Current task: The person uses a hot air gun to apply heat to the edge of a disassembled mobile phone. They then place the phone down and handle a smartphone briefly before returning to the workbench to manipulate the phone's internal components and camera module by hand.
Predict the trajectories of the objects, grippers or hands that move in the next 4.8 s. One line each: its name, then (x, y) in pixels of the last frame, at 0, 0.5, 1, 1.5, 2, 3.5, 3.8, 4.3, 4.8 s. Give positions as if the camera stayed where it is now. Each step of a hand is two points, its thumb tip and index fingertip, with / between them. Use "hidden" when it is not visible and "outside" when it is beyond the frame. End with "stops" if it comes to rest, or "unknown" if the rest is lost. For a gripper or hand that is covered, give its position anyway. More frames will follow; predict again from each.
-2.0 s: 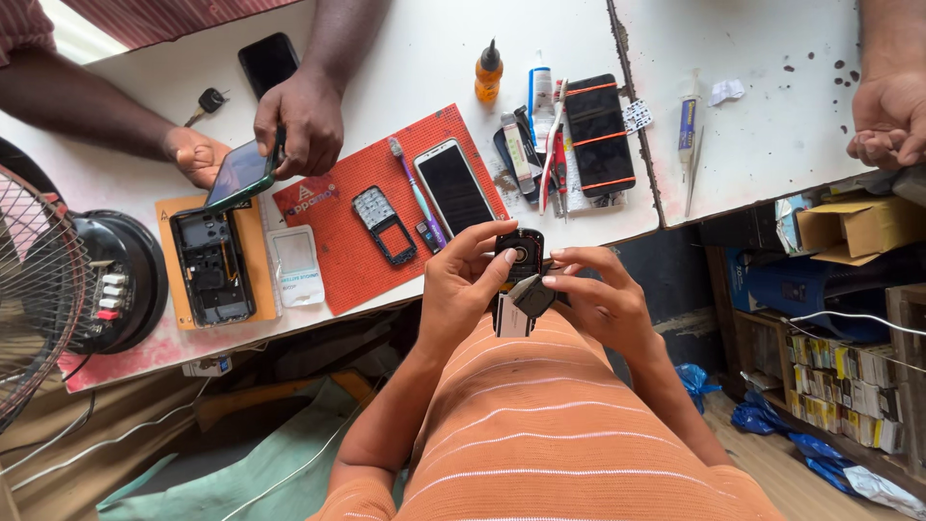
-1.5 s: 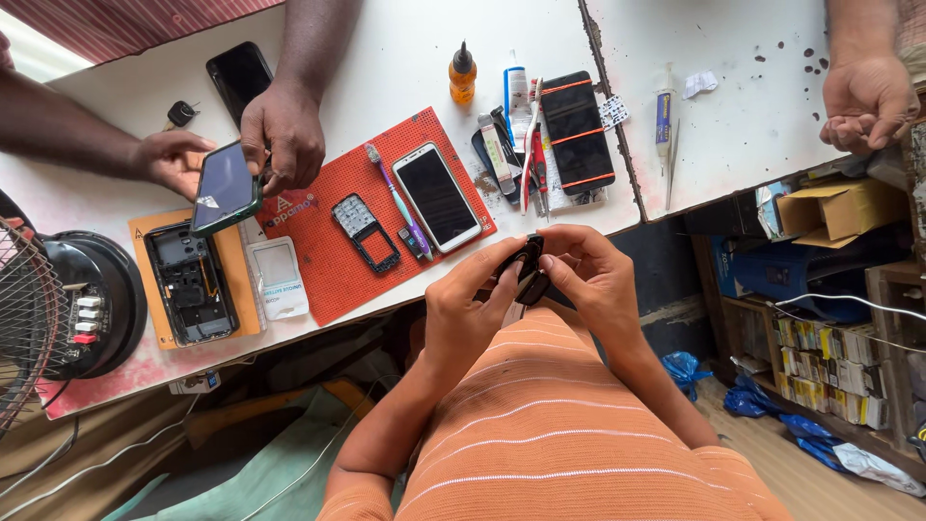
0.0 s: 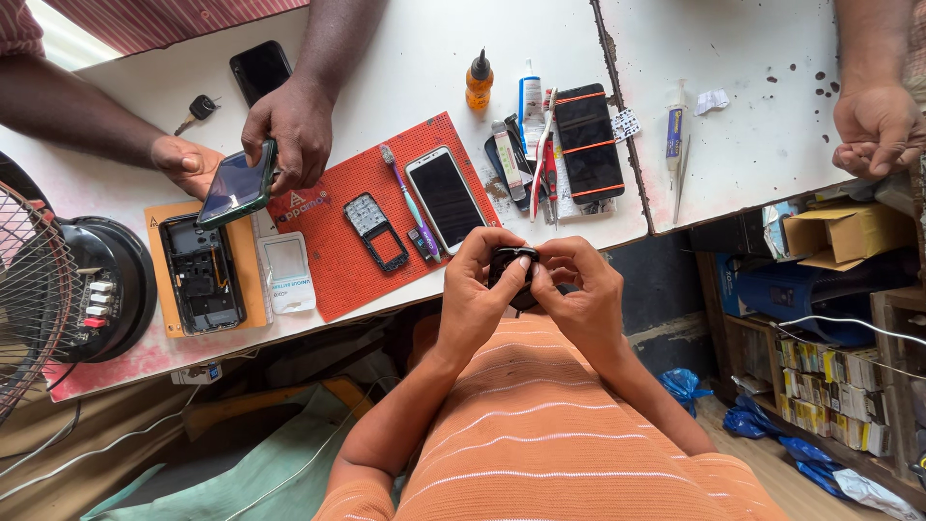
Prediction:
left hand: (525, 262)/(520, 247) (521, 259)/(514, 245) (522, 265)/(525, 245) (523, 269)/(527, 251) (519, 267)/(519, 251) (502, 257)/(502, 231) (494, 249)/(502, 228) (517, 262)/(509, 236) (515, 260)/(508, 240)
right hand: (536, 263)/(539, 246) (532, 265)/(536, 249) (537, 259)/(541, 249) (535, 259)/(541, 253) (531, 267)/(534, 255) (538, 281)/(532, 258) (542, 289)/(541, 261) (541, 297)/(541, 269) (541, 298)/(541, 271)

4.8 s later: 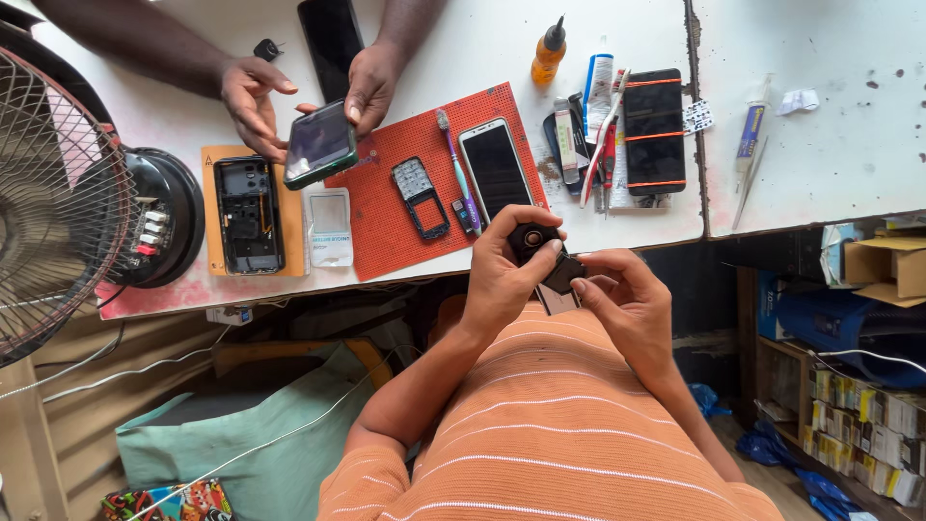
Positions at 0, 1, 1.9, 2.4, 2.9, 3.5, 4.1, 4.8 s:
disassembled black feature phone: (546, 263) (529, 255) (546, 264) (557, 262) (568, 265) (581, 264) (585, 263) (593, 267)
left hand: (556, 245)/(553, 223) (538, 235)/(536, 216) (550, 232)/(570, 209) (558, 242)/(565, 206) (564, 244)/(569, 221) (576, 248)/(585, 218) (582, 258)/(589, 214) (588, 268)/(602, 229)
right hand: (576, 287)/(581, 260) (558, 275)/(561, 255) (558, 243)/(565, 225) (574, 245)/(571, 229) (589, 252)/(585, 233) (601, 251)/(599, 233) (606, 255)/(620, 226) (597, 268)/(621, 239)

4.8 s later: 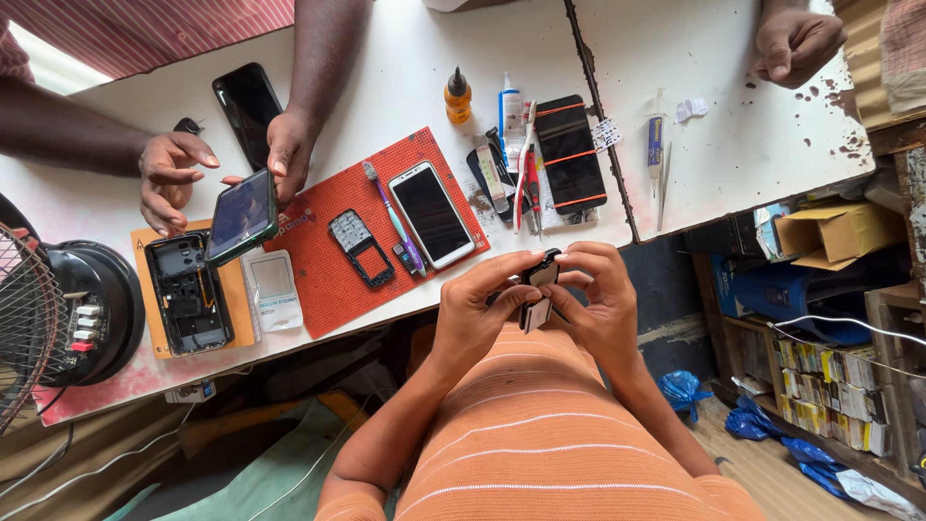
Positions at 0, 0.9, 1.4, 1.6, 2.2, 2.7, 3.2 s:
disassembled black feature phone: (538, 288) (513, 283) (499, 278) (497, 278) (490, 278) stops
left hand: (533, 290)/(538, 252) (510, 270)/(515, 243) (498, 264)/(500, 242) (494, 262)/(495, 244) (489, 264)/(491, 241) (483, 264)/(483, 238) (484, 267)/(485, 245)
right hand: (544, 287)/(559, 257) (526, 267)/(530, 245) (511, 259)/(512, 246) (506, 259)/(508, 245) (503, 262)/(504, 248) (501, 270)/(500, 235) (498, 272)/(498, 245)

